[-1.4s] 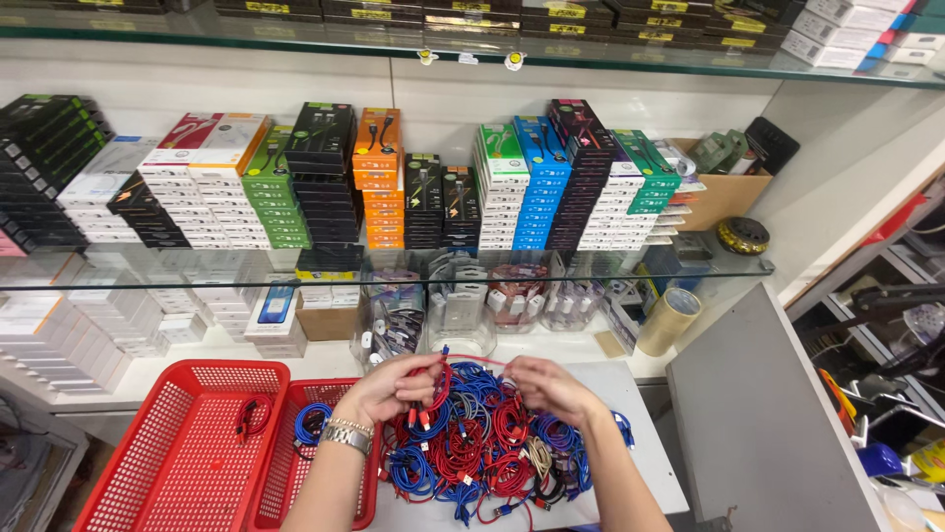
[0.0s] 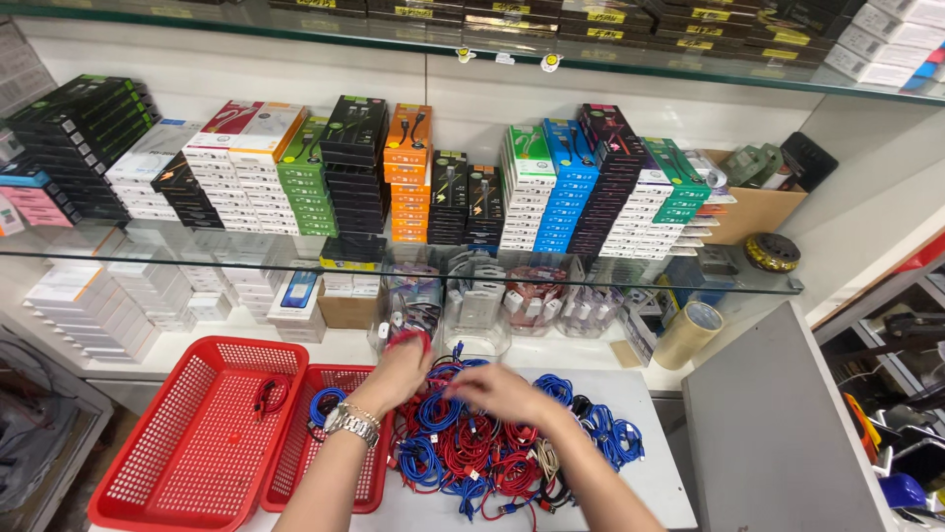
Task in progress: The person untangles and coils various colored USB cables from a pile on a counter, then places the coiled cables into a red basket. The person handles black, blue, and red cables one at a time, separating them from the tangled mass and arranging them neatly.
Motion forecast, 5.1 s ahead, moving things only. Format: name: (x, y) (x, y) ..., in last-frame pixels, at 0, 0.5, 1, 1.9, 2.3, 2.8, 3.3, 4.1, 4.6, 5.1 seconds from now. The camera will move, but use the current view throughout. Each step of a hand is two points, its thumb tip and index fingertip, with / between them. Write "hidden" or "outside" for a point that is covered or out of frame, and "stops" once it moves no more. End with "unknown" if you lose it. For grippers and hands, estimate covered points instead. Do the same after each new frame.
red braided USB cable: (409, 347) (448, 365) (467, 357) (452, 360) (388, 370) (258, 385) (242, 397) (238, 387) stops
blue braided USB cable: hidden hidden hidden hidden hidden hidden hidden hidden (454, 400) (468, 375)
left hand: (437, 349)/(425, 364) (445, 343)/(448, 361) (458, 357)/(461, 357) (442, 356)/(435, 350) (376, 377)/(363, 367) (242, 392)/(233, 393) (234, 404)/(226, 408) (394, 353)/(397, 350) (459, 428)/(445, 419) (461, 375)/(463, 379)
right hand: (457, 393)/(450, 392) (466, 357)/(454, 352) (494, 345)/(488, 342) (466, 359)/(459, 341) (403, 362)/(395, 353) (270, 368)/(277, 355) (247, 380)/(247, 370) (408, 364)/(408, 355) (499, 396)/(496, 388) (470, 393)/(472, 387)

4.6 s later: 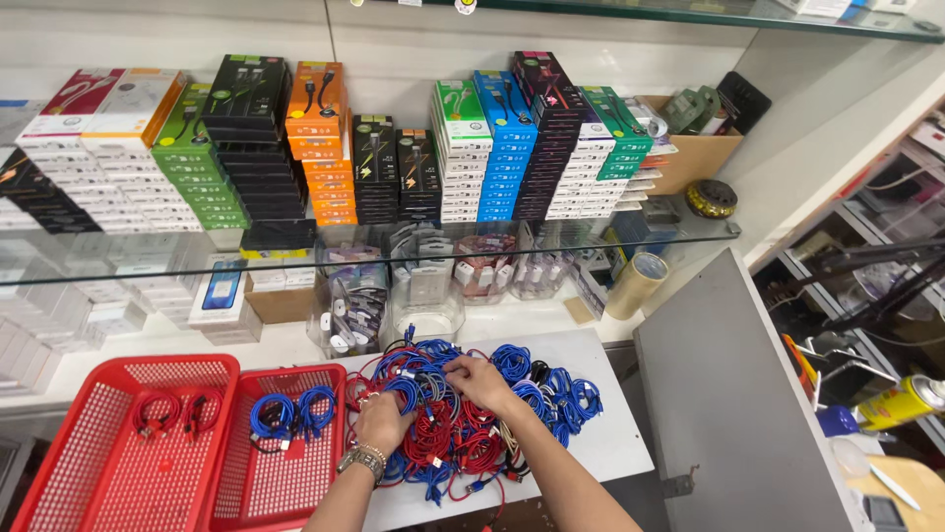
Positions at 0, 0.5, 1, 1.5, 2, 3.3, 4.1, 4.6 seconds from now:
blue braided USB cable: (405, 390) (413, 366) (357, 361) (423, 356) (413, 358) hidden hidden (522, 334)
red braided USB cable: hidden hidden hidden hidden (393, 403) (439, 352) (427, 365) (428, 380)
left hand: (413, 417)/(398, 410) (405, 368)/(409, 370) (330, 358)/(344, 356) (398, 338)/(406, 352) (373, 359)/(374, 365) (420, 337)/(432, 338) (411, 381)/(405, 364) (395, 354)/(381, 337)
right hand: (450, 379)/(447, 371) (416, 386)/(418, 378) (570, 344)/(561, 347) (474, 365)/(470, 349) (557, 327)/(559, 323) (568, 315)/(565, 321) (521, 364)/(520, 361) (543, 330)/(542, 332)

